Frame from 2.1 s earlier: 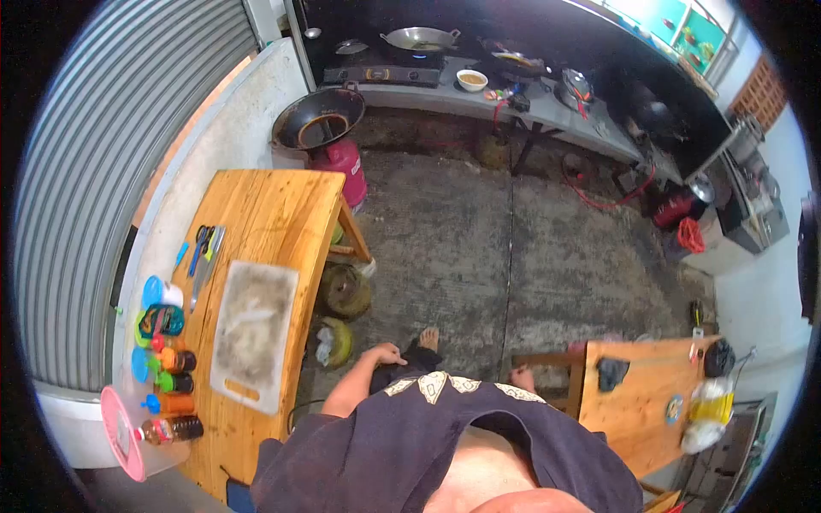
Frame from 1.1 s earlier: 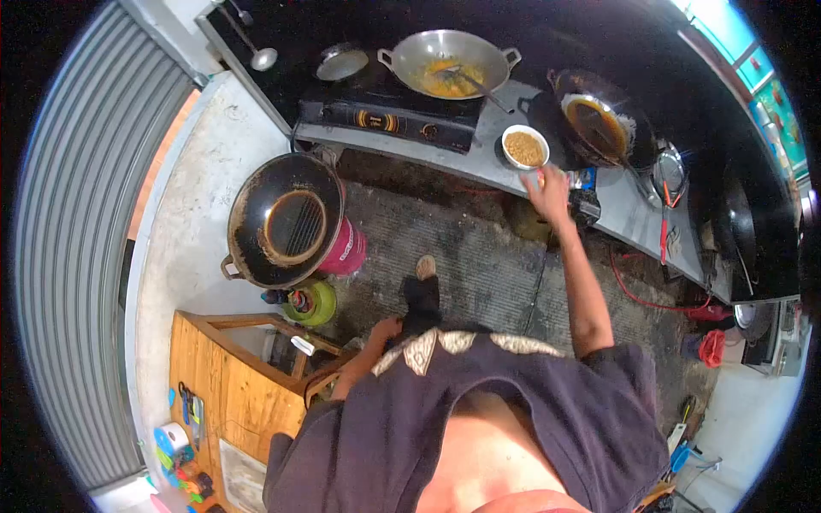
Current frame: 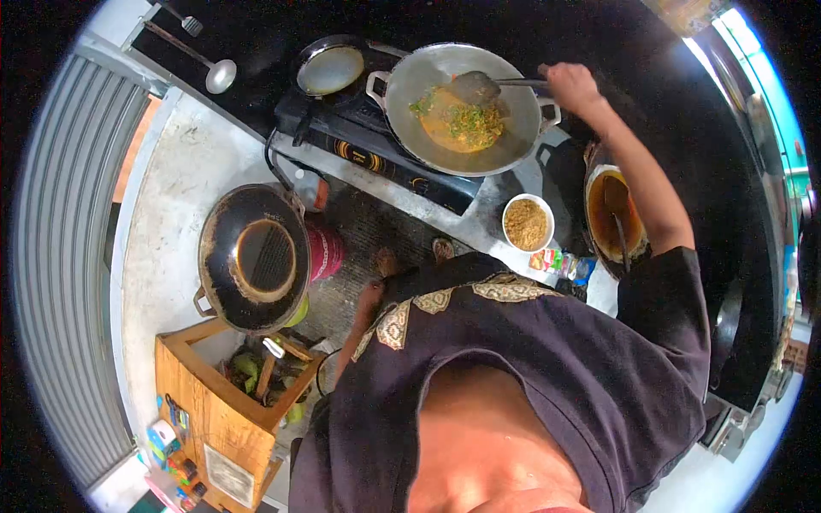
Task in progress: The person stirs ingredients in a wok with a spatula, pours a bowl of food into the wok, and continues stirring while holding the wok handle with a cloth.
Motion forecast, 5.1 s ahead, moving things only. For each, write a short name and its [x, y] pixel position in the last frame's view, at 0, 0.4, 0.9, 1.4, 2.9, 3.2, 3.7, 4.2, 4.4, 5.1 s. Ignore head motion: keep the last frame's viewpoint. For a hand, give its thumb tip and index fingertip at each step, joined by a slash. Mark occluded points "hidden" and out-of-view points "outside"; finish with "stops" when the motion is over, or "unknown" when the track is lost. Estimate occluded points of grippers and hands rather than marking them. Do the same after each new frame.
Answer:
long metal spatula: [511, 83] [545, 116] [472, 129] [482, 112] [494, 73] [461, 73] [540, 114] [470, 128] [497, 121] [506, 133]
right hand: [555, 83]/[551, 78] [571, 97]/[578, 99] [505, 152]/[510, 148] [508, 135]/[510, 133] [527, 66]/[528, 59] [507, 57]/[499, 50] [570, 99]/[572, 93] [501, 150]/[508, 148] [521, 140]/[523, 145] [548, 126]/[552, 121]

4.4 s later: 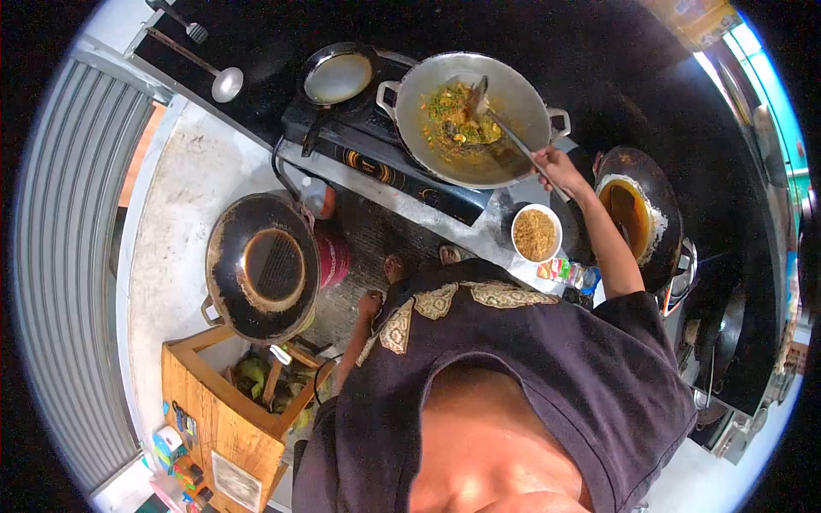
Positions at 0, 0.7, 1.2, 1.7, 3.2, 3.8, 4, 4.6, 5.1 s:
long metal spatula: [508, 133] [517, 147] [516, 105] [531, 82] [482, 150] [496, 133] [485, 158] [537, 114] [538, 85]
right hand: [533, 153]/[534, 158] [560, 141]/[564, 135] [543, 101]/[540, 94] [562, 76]/[557, 72] [522, 162]/[524, 155] [522, 156]/[523, 152] [523, 174]/[524, 166] [558, 102]/[554, 93] [564, 81]/[562, 77]

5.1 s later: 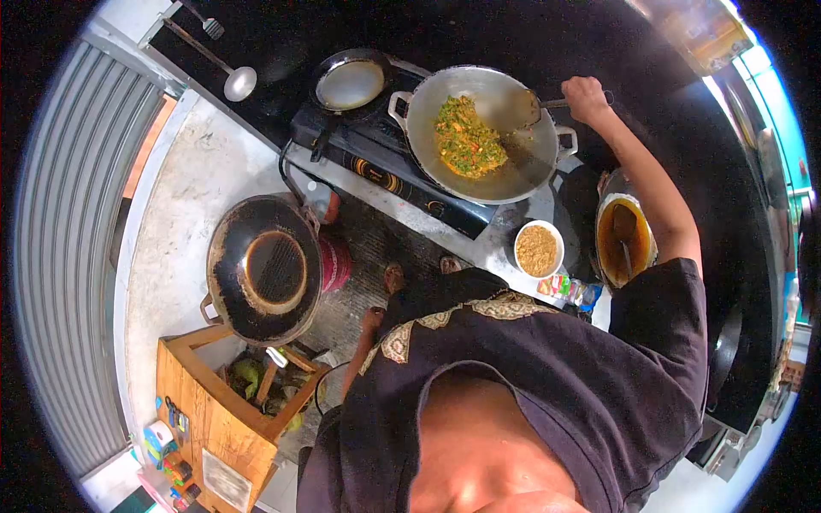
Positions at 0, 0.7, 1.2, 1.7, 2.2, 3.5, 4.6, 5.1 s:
long metal spatula: [549, 104] [515, 95] [559, 132] [490, 152] [517, 141] [524, 185] [523, 161] [515, 185]
right hand: [575, 100]/[573, 97] [557, 83]/[541, 79] [588, 122]/[593, 119] [529, 172]/[529, 178] [532, 157]/[519, 167] [544, 225]/[551, 219] [555, 199]/[559, 186] [550, 214]/[551, 205]

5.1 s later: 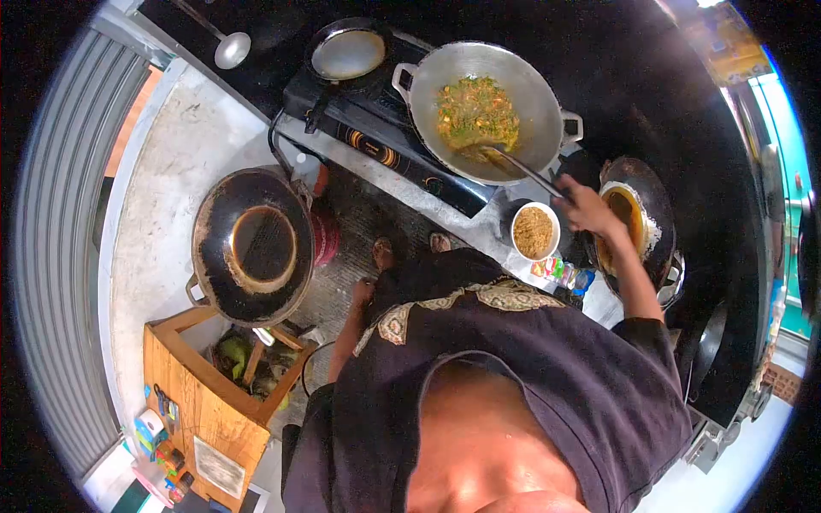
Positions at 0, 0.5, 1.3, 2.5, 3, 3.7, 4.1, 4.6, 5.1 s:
long metal spatula: [523, 168] [514, 161] [503, 119] [519, 131] [525, 167] [532, 129] [584, 120] [539, 94] [515, 67]
left hand: [375, 280]/[372, 280] [369, 287]/[367, 285] [357, 287]/[355, 286] [366, 280]/[362, 280] [372, 283]/[369, 284] [374, 288]/[370, 290] [378, 274]/[374, 276] [378, 286]/[375, 288] [378, 285]/[376, 286]
right hand: [558, 200]/[558, 191] [564, 191]/[561, 182] [533, 155]/[537, 144] [543, 163]/[545, 153] [561, 199]/[562, 186] [565, 162]/[568, 154] [607, 127]/[612, 128] [570, 95]/[572, 97] [561, 67]/[558, 69]

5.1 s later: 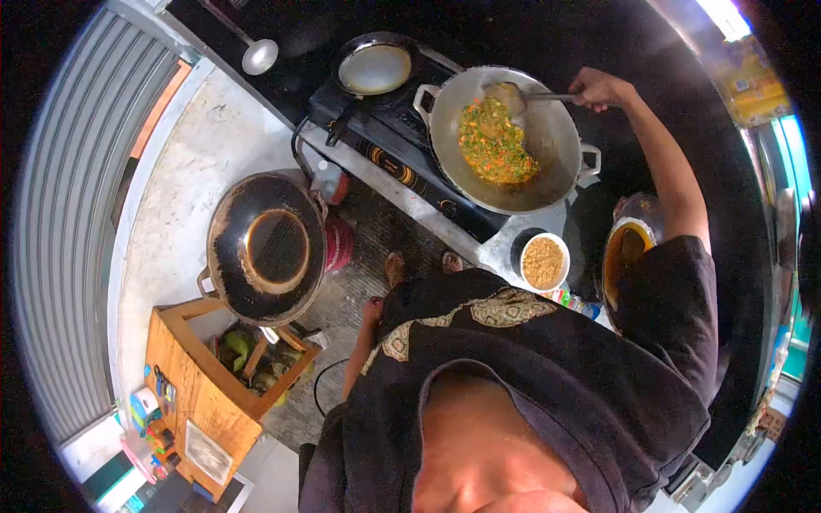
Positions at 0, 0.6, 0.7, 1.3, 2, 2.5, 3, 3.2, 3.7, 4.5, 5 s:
long metal spatula: [536, 97] [559, 122] [575, 127] [519, 179] [547, 182] [519, 185] [523, 190] [523, 185] [521, 136] [503, 163] [534, 219]
left hand: [385, 299]/[383, 299] [386, 288]/[382, 289] [387, 286]/[383, 286] [384, 296]/[380, 296] [384, 295]/[380, 295] [384, 288]/[381, 287] [374, 295]/[372, 294] [374, 295]/[372, 293] [365, 297]/[362, 295] [356, 290]/[355, 287] [361, 287]/[360, 283]
right hand: [583, 100]/[580, 102] [611, 126]/[601, 114] [618, 131]/[614, 123] [544, 202]/[545, 184] [555, 204]/[546, 206] [522, 216]/[529, 214] [524, 225]/[532, 223] [525, 216]/[533, 210] [521, 163]/[530, 163] [521, 198]/[527, 195] [561, 260]/[567, 253]

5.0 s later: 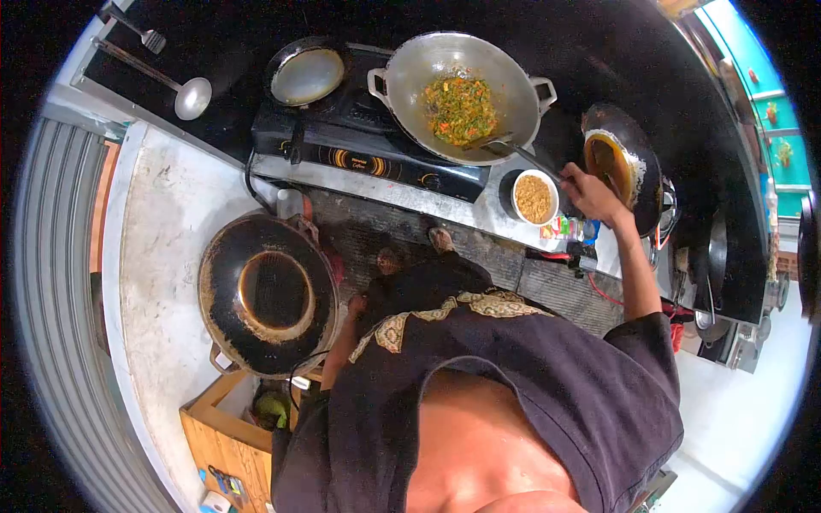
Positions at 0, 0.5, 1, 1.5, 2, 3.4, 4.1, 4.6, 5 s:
long metal spatula: [526, 156] [489, 115] [535, 138] [515, 108] [513, 134] [503, 114] [523, 118] stops
left hand: [371, 294]/[368, 291] [367, 298]/[364, 293] [403, 308]/[404, 281] [448, 318]/[455, 278] [479, 323]/[474, 275] [459, 320]/[443, 270] [456, 321]/[445, 267] [447, 320]/[434, 269] [451, 330]/[437, 275]
right hand: [566, 183]/[567, 175] [509, 141]/[516, 136] [568, 163]/[569, 155] [536, 129]/[538, 120] [543, 154]/[542, 145] [525, 140]/[527, 130] [542, 149]/[544, 141] [539, 159]/[535, 153] [544, 157]/[547, 167]

